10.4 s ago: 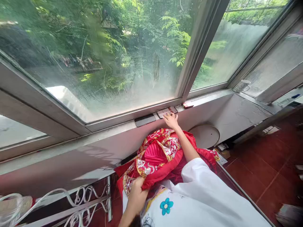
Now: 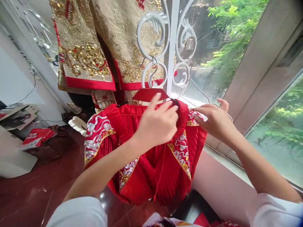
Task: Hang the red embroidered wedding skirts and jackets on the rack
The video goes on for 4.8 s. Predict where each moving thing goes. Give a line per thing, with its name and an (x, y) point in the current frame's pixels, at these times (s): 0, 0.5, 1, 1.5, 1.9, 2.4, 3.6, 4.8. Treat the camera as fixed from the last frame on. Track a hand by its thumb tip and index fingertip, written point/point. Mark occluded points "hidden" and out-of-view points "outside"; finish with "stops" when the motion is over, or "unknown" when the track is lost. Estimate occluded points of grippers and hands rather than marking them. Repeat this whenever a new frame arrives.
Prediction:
red embroidered pleated skirt: (147, 154) (147, 152) (147, 151) (145, 146) (154, 141) (156, 141) (139, 152) (157, 150)
red hanger with black tips: (149, 95) (148, 94) (146, 95) (146, 95) (148, 95) (154, 94) stops
left hand: (170, 120)/(176, 116) (121, 121)/(109, 118) (94, 112)/(96, 115) (98, 80)/(96, 87) (126, 107)/(124, 99) (108, 107)/(111, 106) (50, 102)/(60, 111) (120, 101)/(116, 110)
right hand: (194, 114)/(189, 112) (154, 96)/(159, 94) (147, 86)/(153, 90) (147, 87)/(154, 94) (149, 87)/(157, 95) (176, 104)/(172, 101) (111, 91)/(122, 98) (180, 94)/(185, 105)

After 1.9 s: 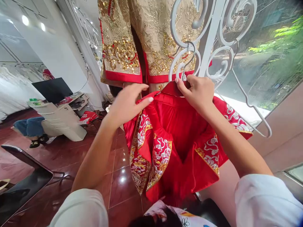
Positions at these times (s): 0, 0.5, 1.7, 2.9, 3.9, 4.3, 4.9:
red embroidered pleated skirt: (175, 139) (177, 138) (158, 146) (176, 147) (169, 139) (167, 133) (165, 133)
red hanger with black tips: (175, 88) (182, 88) (182, 88) (183, 88) (177, 87) stops
left hand: (152, 99)/(150, 91) (136, 99)/(138, 97) (95, 91)/(101, 99) (145, 93)/(142, 102) (144, 142)/(140, 130) (143, 142)/(144, 136) (161, 144)/(145, 131)
right hand: (177, 79)/(184, 89) (207, 101)/(203, 97) (139, 83)/(148, 90) (216, 89)/(220, 103) (206, 121)/(218, 102) (171, 161)/(170, 162) (185, 141)/(201, 136)

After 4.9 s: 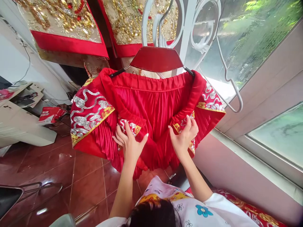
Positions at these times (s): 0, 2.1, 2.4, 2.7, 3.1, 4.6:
red embroidered pleated skirt: (149, 120) (174, 127) (178, 128) (166, 124) (155, 122) (147, 115)
left hand: (146, 133)/(125, 122) (157, 115)/(160, 111) (152, 119)/(148, 111) (151, 127)/(138, 119) (151, 129)/(146, 120) (118, 152)/(138, 143)
right hand: (171, 126)/(186, 118) (174, 67)/(169, 61) (158, 103)/(165, 93) (169, 126)/(181, 112) (180, 130)/(193, 115) (157, 143)/(157, 144)

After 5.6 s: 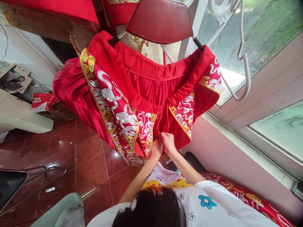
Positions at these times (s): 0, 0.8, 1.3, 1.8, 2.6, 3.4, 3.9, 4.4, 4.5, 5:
red embroidered pleated skirt: (144, 101) (143, 98) (142, 99) (140, 97) (146, 107) (149, 109) (152, 110) (155, 108) (153, 109) (151, 112)
right hand: (161, 134)/(161, 138) (161, 140)/(158, 143) (161, 138)/(161, 141) (165, 129)/(164, 133) (157, 111)/(157, 117) (154, 108)/(154, 115) (161, 118)/(162, 125) (163, 118)/(167, 126) (162, 118)/(167, 126) (167, 118)/(167, 118)

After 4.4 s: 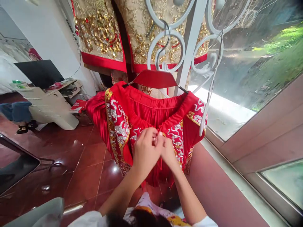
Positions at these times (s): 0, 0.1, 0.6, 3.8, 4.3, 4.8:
red embroidered pleated skirt: (149, 129) (148, 130) (147, 132) (146, 134) (139, 133) (136, 137)
left hand: (155, 136)/(154, 138) (154, 135)/(152, 138) (153, 143)/(155, 144) unknown
right hand: (154, 139)/(157, 148) (154, 139)/(157, 148) (159, 140)/(160, 141) (222, 130)/(222, 128) (167, 123)/(166, 115) (167, 116)/(172, 119)

